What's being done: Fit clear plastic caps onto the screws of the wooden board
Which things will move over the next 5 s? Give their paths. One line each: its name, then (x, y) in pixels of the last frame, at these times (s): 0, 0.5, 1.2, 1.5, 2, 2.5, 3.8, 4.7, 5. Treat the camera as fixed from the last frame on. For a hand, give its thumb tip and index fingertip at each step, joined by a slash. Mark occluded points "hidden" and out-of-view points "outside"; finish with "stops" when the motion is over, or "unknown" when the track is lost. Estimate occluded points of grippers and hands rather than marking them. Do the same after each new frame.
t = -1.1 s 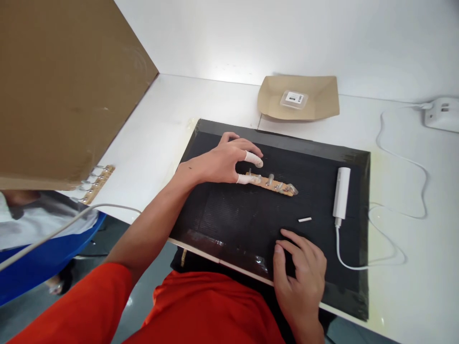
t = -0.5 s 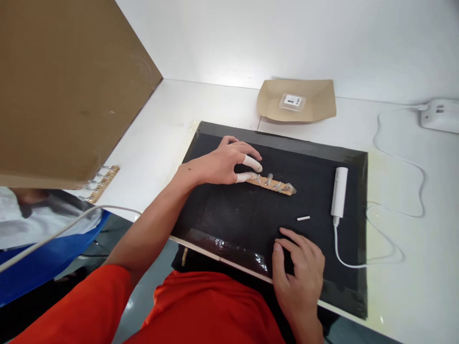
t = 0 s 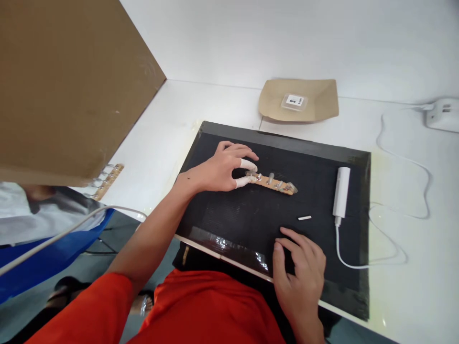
clear plastic cap: (250, 173) (248, 173) (248, 173) (248, 173) (248, 175) (233, 169) (249, 177) stops
left hand: (250, 177)/(254, 175) (248, 183)/(248, 169) (238, 182)/(237, 179) (239, 187)/(240, 170) (245, 184)/(250, 173) (232, 173)/(234, 170) (238, 172)/(243, 176) (244, 173)/(249, 173) (255, 179)/(256, 170)

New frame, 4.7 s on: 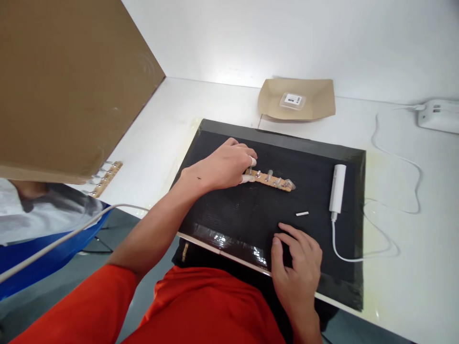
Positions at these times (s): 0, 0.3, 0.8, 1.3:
left hand: (244, 171)/(248, 170) (254, 176)/(255, 167) (255, 184)/(258, 165) (253, 181)/(256, 168)

